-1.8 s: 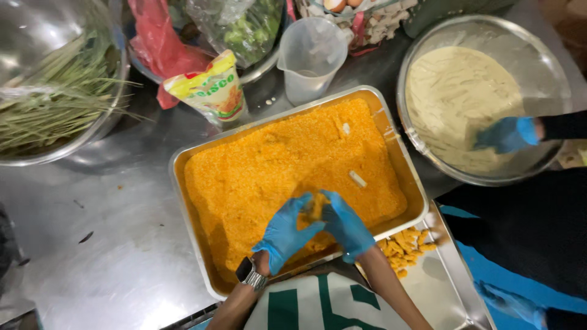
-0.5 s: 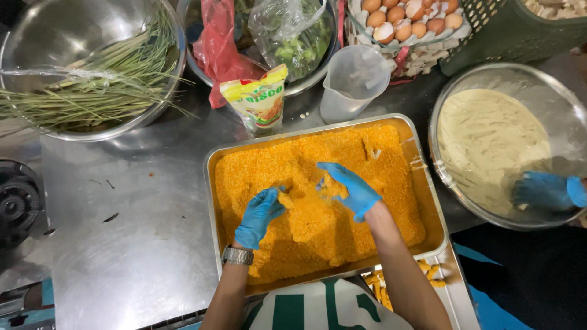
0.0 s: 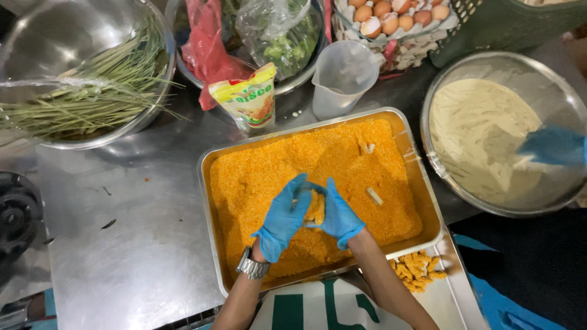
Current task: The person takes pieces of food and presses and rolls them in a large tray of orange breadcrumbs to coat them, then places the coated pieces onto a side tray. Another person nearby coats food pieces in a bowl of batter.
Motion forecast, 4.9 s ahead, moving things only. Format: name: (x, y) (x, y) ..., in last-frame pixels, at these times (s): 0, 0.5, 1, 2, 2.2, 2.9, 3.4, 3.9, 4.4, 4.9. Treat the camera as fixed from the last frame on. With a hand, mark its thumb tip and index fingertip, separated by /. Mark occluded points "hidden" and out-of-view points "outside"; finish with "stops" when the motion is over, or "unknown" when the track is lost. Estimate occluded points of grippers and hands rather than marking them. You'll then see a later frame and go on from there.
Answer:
handful of breaded food sticks: (316, 207) (348, 220) (402, 296) hidden hidden hidden hidden hidden hidden hidden
handful of breaded food sticks: hidden hidden hidden hidden hidden hidden (308, 190) (349, 216) (410, 311) hidden
left hand: (305, 195)/(300, 176) (291, 192)/(281, 171) (290, 192)/(277, 178) (274, 184)/(265, 170) (292, 174)/(280, 157) (263, 180)/(262, 175) (296, 189)/(284, 176) (284, 168)/(278, 155) (273, 174)/(263, 160) (270, 195)/(262, 177)
right hand: (332, 183)/(307, 187) (365, 210)/(347, 200) (422, 277)/(410, 274) (302, 236)/(298, 229) (311, 203)/(313, 191) (292, 199)/(297, 180) (316, 169)/(295, 174) (373, 193)/(339, 192) (440, 305)/(420, 291) (451, 322)/(437, 319)

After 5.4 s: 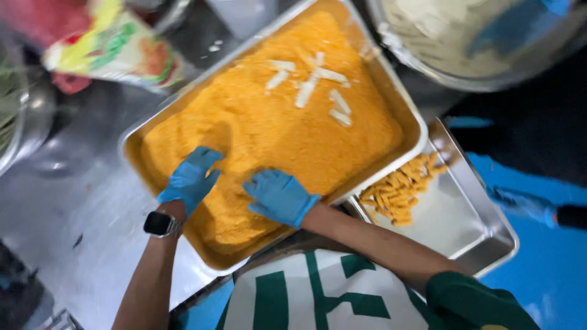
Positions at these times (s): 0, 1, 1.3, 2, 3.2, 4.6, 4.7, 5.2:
left hand: (218, 173)/(220, 157) (211, 174)/(214, 164) (228, 171)/(223, 163) (204, 180)/(194, 170) (270, 225)/(268, 204) (249, 142)/(241, 120) (250, 152)/(243, 131) (204, 169)/(176, 161)
right hand: (252, 202)/(249, 183) (226, 160)/(225, 132) (238, 152)/(238, 144) (243, 159)/(236, 143) (297, 124)/(281, 133) (452, 181)/(451, 185) (442, 170)/(441, 166) (295, 135)/(306, 131)

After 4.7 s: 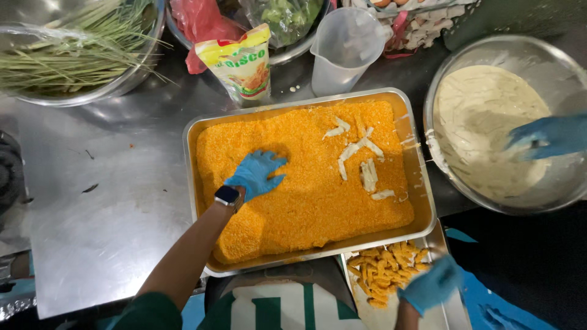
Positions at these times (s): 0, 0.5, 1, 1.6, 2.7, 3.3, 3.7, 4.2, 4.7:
handful of breaded food sticks: hidden hidden hidden hidden (237, 191) (253, 165) (300, 182) (401, 283) hidden
left hand: (282, 177)/(284, 159) (239, 175)/(219, 158) (260, 171)/(263, 165) (255, 213)/(243, 189) (227, 187)/(237, 180) (254, 171)/(245, 155) (251, 189)/(245, 173) (266, 226)/(266, 199) (256, 212)/(254, 196)
right hand: (435, 262)/(435, 259) (325, 180)/(331, 182) (307, 160)/(288, 161) (301, 174)/(301, 159) (243, 146)/(252, 123) (278, 143)/(255, 153) (307, 161)/(288, 163) (412, 264)/(407, 263) (426, 249)/(425, 245)

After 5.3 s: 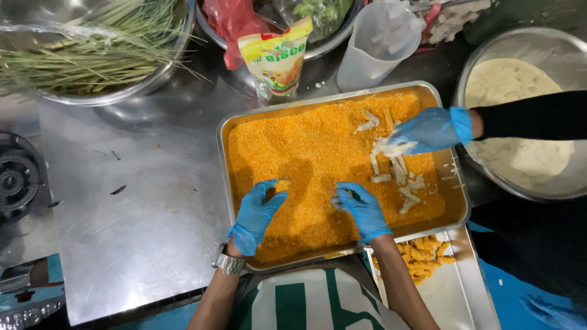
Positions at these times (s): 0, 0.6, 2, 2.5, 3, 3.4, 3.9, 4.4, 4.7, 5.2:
handful of breaded food sticks: (282, 186) (318, 191) hidden hidden hidden hidden hidden hidden hidden hidden
handful of breaded food sticks: hidden hidden hidden hidden hidden hidden (338, 198) (350, 207) (413, 266) hidden
left hand: (284, 196)/(280, 182) (318, 196)/(311, 175) (284, 231)/(267, 202) (276, 207)/(266, 195) (281, 209)/(268, 193) (301, 210)/(297, 189) (276, 215)/(267, 198) (269, 227)/(257, 202) (263, 222)/(252, 198) (273, 223)/(260, 211)
right hand: (343, 192)/(339, 185) (333, 187)/(321, 183) (333, 227)/(345, 210) (351, 209)/(344, 202) (337, 205)/(342, 191) (331, 197)/(332, 185) (340, 189)/(339, 186) (361, 194)/(346, 189) (425, 262)/(410, 255) (370, 228)/(375, 219)

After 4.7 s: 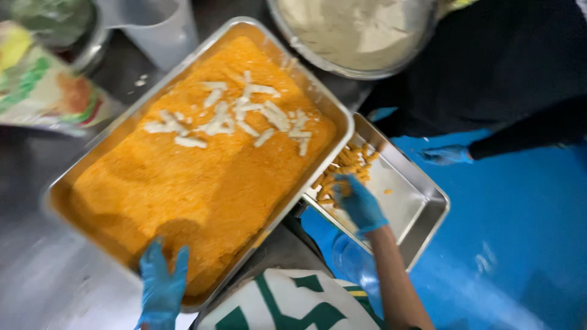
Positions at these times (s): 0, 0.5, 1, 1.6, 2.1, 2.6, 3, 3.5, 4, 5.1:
handful of breaded food sticks: hidden hidden hidden hidden (215, 169) (327, 182) hidden hidden hidden hidden
left hand: (188, 252)/(161, 238) (208, 239)/(189, 238) (200, 209)/(207, 198) (186, 195)/(188, 177) (154, 179)/(136, 173) (181, 180)/(158, 160) (193, 201)/(173, 181) (185, 184)/(158, 175) (168, 191)/(168, 181) (186, 187)/(169, 174)
right hand: (349, 179)/(336, 180) (287, 186)/(289, 172) (230, 173)/(217, 187) (221, 168)/(215, 160) (208, 181)/(204, 169) (335, 171)/(322, 167) (367, 166)/(368, 165) (217, 174)/(229, 171) (205, 177)/(201, 179) (208, 169)/(215, 154)

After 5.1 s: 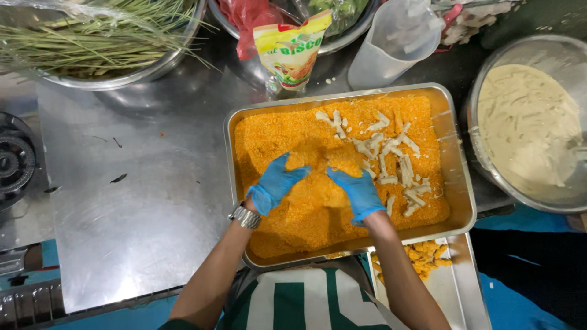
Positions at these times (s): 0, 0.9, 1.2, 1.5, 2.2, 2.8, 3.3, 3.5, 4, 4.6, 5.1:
left hand: (301, 172)/(293, 153) (288, 185)/(292, 176) (284, 215)/(271, 189) (301, 238)/(278, 199) (294, 158)/(282, 135) (340, 130)/(335, 120) (289, 167)/(278, 158) (318, 172)/(302, 163) (388, 185)/(393, 167) (295, 198)/(285, 189) (364, 177)/(359, 155)
right hand: (333, 172)/(340, 164) (324, 185)/(317, 177) (327, 207)/(336, 193) (299, 217)/(320, 201) (330, 191)/(340, 179) (376, 149)/(365, 141) (297, 180)/(310, 170) (329, 176)/(323, 173) (440, 189)/(446, 178) (306, 189)/(306, 184) (406, 188)/(412, 182)

